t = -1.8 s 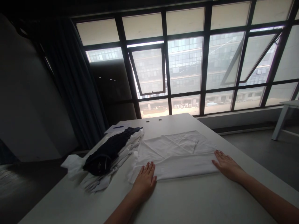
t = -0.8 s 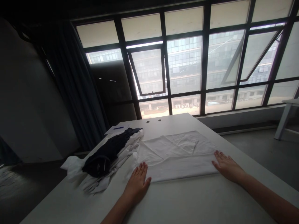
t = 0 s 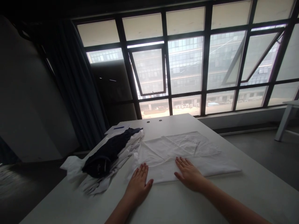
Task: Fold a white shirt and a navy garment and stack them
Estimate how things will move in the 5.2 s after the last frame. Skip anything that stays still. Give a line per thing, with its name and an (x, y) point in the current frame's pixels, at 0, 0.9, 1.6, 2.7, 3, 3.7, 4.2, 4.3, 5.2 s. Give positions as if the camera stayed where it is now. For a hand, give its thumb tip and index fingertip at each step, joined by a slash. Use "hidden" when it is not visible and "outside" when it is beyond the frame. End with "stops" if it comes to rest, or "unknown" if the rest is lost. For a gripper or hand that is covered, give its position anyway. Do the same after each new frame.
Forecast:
white shirt: (178, 156) (178, 156) (178, 156) (178, 156) (178, 156) (178, 156) (178, 156) (178, 156) (184, 187)
left hand: (152, 179)/(149, 166) (152, 180)/(148, 166) (152, 179)/(149, 166) (152, 180)/(149, 167) (152, 180)/(149, 167) (158, 187)/(159, 172) unknown
right hand: (175, 173)/(175, 160) (226, 159)/(229, 159) (231, 158)/(228, 157) (202, 172)/(197, 160) (227, 160)/(228, 152) (208, 160)/(208, 152) (166, 179)/(165, 164) (176, 176)/(174, 161) (228, 201)/(221, 183)

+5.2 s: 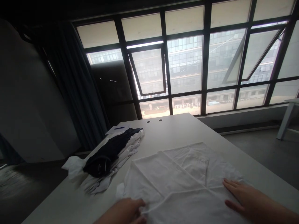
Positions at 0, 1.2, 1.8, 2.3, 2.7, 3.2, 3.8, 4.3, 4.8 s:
left hand: (144, 212)/(146, 202) (139, 159)/(137, 159) (138, 162)/(138, 161) (139, 176)/(143, 169) (172, 175)/(173, 174) (171, 174)/(173, 174) (173, 175)/(175, 177) stops
right hand: (227, 200)/(220, 182) (199, 141)/(201, 141) (215, 145)/(215, 146) (225, 164)/(221, 163) (226, 159)/(224, 159) (225, 159)/(223, 158) (225, 162)/(223, 162) (227, 163)/(226, 164) (229, 165)/(228, 166)

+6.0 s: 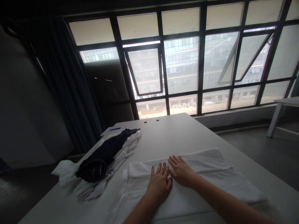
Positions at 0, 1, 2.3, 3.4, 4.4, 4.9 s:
right hand: (169, 171)/(167, 160) (183, 176)/(178, 165) (216, 151)/(213, 152) (200, 157)/(200, 149) (216, 151)/(217, 153) (215, 150)/(216, 151)

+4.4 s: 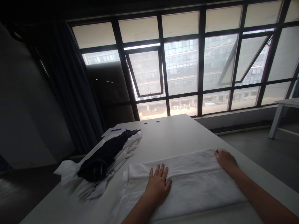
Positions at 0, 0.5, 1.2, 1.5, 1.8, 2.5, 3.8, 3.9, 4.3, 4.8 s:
right hand: (216, 152)/(217, 154) (215, 151)/(216, 152) (216, 153)/(217, 153) (216, 152)/(217, 154) (192, 161)/(190, 154) (186, 168)/(184, 157) (201, 159)/(199, 150) (189, 165)/(186, 156) (189, 166)/(188, 155) (187, 165)/(187, 167)

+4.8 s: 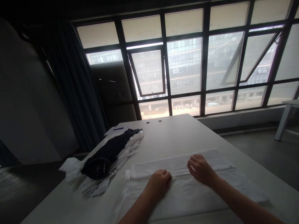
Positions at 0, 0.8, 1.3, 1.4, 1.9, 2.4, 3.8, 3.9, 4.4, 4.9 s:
left hand: (170, 178)/(171, 181) (174, 183)/(174, 179) (173, 179)/(173, 180) (174, 182)/(175, 181) (173, 178)/(174, 180) (173, 178)/(173, 167) (171, 178)/(164, 164) (171, 178)/(164, 164) unknown
right hand: (190, 165)/(190, 167) (184, 176)/(184, 179) (184, 177)/(185, 178) (184, 177)/(184, 178) (184, 177)/(183, 177) (183, 181)/(178, 167) (204, 168)/(203, 157) (213, 164)/(212, 155) (227, 163)/(233, 166) (225, 160)/(232, 167)

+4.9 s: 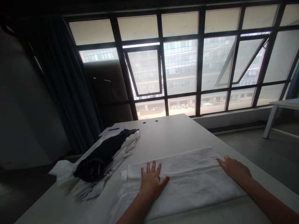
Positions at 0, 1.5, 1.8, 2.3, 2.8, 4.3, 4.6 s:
white shirt: (180, 185) (183, 181) (181, 181) (168, 189) (163, 195) stops
right hand: (219, 158)/(225, 164) (217, 147)/(220, 149) (191, 140)/(194, 140) (163, 179)/(161, 174) (167, 171)/(165, 170) (183, 162)/(184, 163) (182, 161)/(184, 163)

